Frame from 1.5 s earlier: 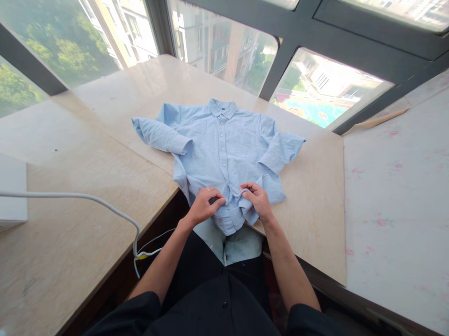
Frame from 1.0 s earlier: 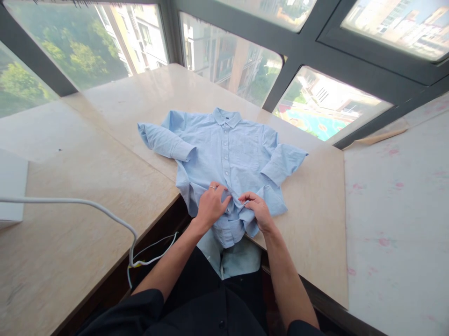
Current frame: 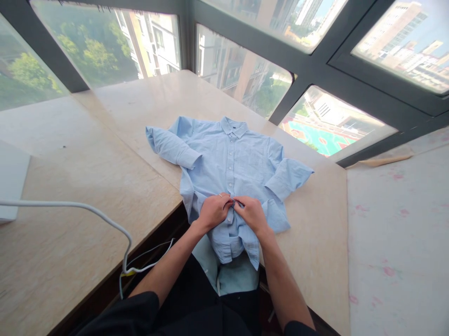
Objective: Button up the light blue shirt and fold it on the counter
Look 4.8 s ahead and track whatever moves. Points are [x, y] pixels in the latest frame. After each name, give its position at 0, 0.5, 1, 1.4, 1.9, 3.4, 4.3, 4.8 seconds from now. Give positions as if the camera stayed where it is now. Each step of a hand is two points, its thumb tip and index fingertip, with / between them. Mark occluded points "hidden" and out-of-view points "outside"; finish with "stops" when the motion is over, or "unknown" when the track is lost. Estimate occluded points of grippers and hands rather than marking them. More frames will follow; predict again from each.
left hand: [231, 203]/[232, 205] [233, 205]/[233, 201] [230, 203]/[231, 199] [231, 202]/[231, 196] [230, 201]/[229, 200] [229, 201]/[217, 206] [229, 195]/[218, 198] [226, 198]/[226, 193]
right hand: [235, 203]/[229, 200] [236, 202]/[235, 198] [237, 203]/[230, 199] [235, 204]/[229, 202] [235, 201]/[231, 202] [234, 201]/[232, 204] [231, 201]/[235, 205] [246, 209]/[244, 208]

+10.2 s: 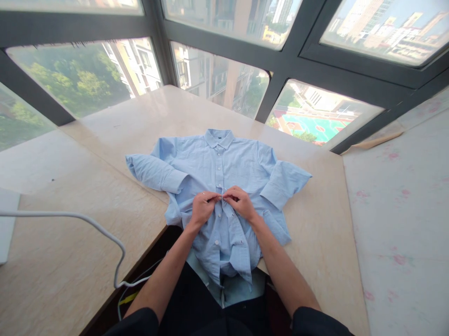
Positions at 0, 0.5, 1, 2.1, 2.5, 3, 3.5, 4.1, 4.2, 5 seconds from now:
light blue button-up shirt: [220, 189] [219, 189] [220, 189] [221, 197] stops

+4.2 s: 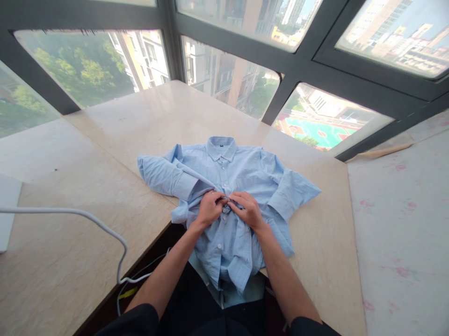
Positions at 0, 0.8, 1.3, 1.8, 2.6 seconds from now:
light blue button-up shirt: [226, 199] [225, 200] [225, 200] [227, 203] [226, 209]
left hand: [225, 200]/[228, 201] [225, 199]/[225, 198] [224, 198]/[224, 198] [216, 201]/[225, 192] [224, 198]/[226, 189]
right hand: [230, 203]/[226, 198] [229, 202]/[226, 202] [230, 202]/[229, 202] [240, 205]/[239, 205] [228, 202]/[229, 190]

